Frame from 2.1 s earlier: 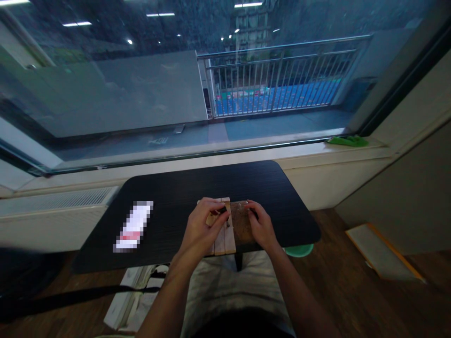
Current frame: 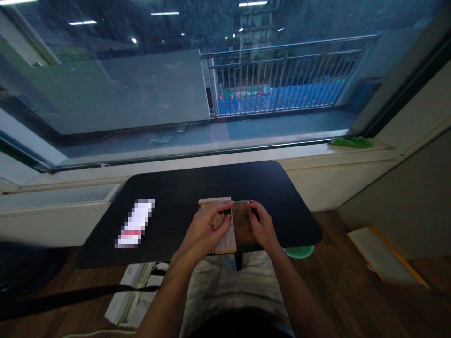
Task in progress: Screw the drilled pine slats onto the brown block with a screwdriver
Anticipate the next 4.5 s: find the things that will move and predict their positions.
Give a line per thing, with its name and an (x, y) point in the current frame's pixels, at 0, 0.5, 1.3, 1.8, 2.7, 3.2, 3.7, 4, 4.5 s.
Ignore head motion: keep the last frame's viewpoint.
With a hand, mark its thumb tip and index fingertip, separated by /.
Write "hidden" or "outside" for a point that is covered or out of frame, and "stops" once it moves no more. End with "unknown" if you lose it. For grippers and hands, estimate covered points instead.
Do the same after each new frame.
left hand: (228, 215)/(235, 206) (230, 211)/(225, 206) (226, 212)/(230, 202) (225, 211)/(232, 200) (223, 213)/(232, 202) (232, 211)/(233, 200) (231, 210)/(229, 204) stops

